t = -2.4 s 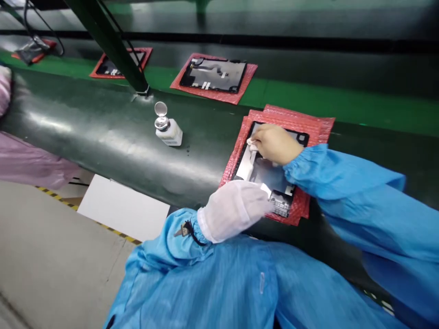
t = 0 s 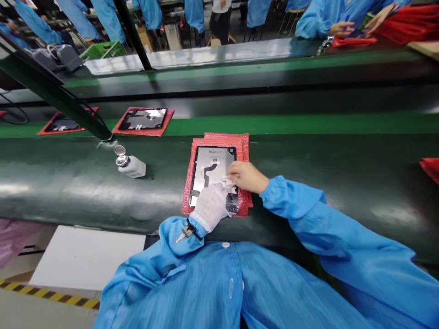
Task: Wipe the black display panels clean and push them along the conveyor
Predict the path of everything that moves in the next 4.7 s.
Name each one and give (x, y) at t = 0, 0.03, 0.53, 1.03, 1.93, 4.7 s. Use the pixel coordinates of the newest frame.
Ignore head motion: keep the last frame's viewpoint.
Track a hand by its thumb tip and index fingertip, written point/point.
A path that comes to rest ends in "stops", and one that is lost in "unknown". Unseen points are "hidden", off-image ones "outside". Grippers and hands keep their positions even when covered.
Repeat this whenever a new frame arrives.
white wiping cloth: (228, 182) (228, 181) (246, 184) (208, 201) (213, 153) (243, 176)
black display panel: (213, 177) (214, 177) (190, 146) (196, 161) (205, 183) (204, 181)
left hand: (229, 204)/(225, 191) (230, 205)/(225, 192) (184, 157)/(176, 152) unknown
right hand: (226, 178)/(224, 183) (228, 176)/(227, 179) (245, 180)/(243, 176) (212, 199)/(207, 201) (212, 152)/(213, 158) (244, 171)/(237, 173)

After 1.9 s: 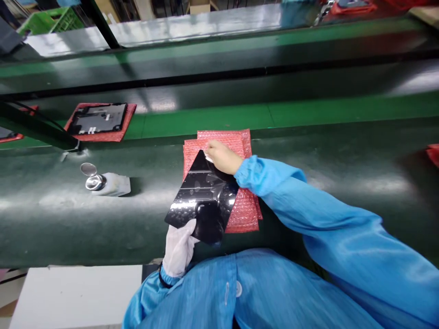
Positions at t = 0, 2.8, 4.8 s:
white wiping cloth: (208, 156) (245, 182) (261, 187)
black display panel: (204, 196) (203, 197) (188, 111)
red bubble wrap sleeve: (219, 186) (219, 186) (189, 112)
left hand: (194, 220)/(185, 203) (189, 223)/(183, 215) (202, 105)/(193, 92)
right hand: (207, 155)/(208, 162) (246, 176)/(238, 179) (264, 186)/(255, 181)

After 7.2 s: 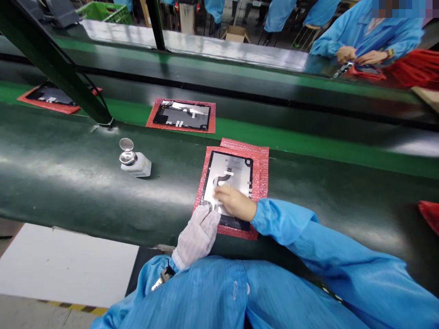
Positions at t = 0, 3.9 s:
white wiping cloth: (216, 194) (205, 199)
right hand: (221, 195)/(213, 198) (212, 187)/(205, 191)

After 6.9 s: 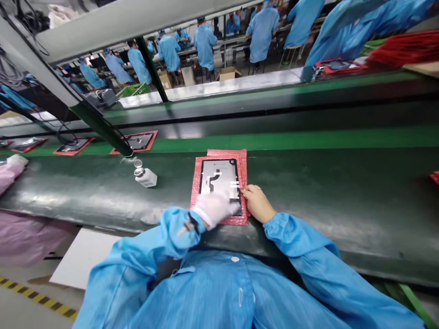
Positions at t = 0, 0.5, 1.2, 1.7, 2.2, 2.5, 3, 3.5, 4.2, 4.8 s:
white wiping cloth: (244, 193) (244, 195) (247, 190) (180, 185) (145, 172) (144, 172) (160, 165) (211, 178) (212, 184) (226, 188)
black display panel: hidden (220, 184) (206, 135) (163, 135) stops
red bubble wrap sleeve: (219, 190) (217, 188) (207, 136) (163, 135) stops
right hand: (246, 193)/(238, 194) (244, 197)/(236, 198) (255, 195)/(241, 186) (184, 175)/(174, 178) (144, 174)/(143, 177) (144, 175)/(145, 178) (161, 163)/(159, 164) (211, 171)/(209, 175) (214, 185)/(210, 189) (229, 183)/(225, 188)

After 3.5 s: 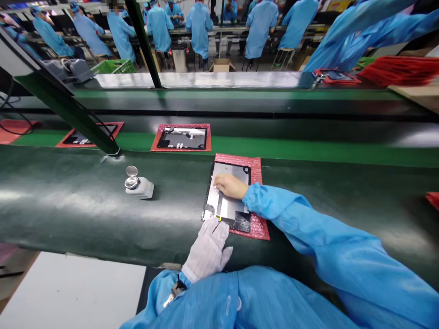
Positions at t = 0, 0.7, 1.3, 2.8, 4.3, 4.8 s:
white wiping cloth: (216, 186) (218, 193) (233, 199) (255, 197) (243, 192) (223, 217)
black display panel: (228, 196) (228, 196) (228, 196) (230, 196) (242, 197) (239, 197)
left hand: (230, 248)/(228, 227) (229, 247)/(228, 228) (229, 246)/(228, 229) (246, 233)/(238, 211) (226, 220)/(223, 217) unknown
right hand: (216, 178)/(213, 182) (221, 195)/(216, 199) (238, 193)/(233, 199) (258, 191)/(254, 189) (244, 196)/(239, 202) (230, 206)/(223, 208)

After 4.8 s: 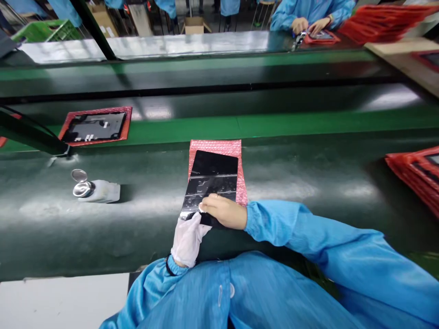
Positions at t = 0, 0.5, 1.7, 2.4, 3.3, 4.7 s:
white wiping cloth: (202, 207) (192, 176) (213, 229) (227, 168) (238, 189) (373, 237)
black display panel: (210, 188) (211, 189) (214, 184) (209, 187) (208, 184) (187, 115)
red bubble wrap sleeve: (217, 175) (217, 175) (217, 175) (217, 175) (217, 175) (194, 121)
right hand: (208, 195)/(201, 198) (195, 177)/(192, 181) (220, 229)/(210, 232) (230, 171)/(224, 176) (241, 189)/(231, 188) (375, 218)/(369, 217)

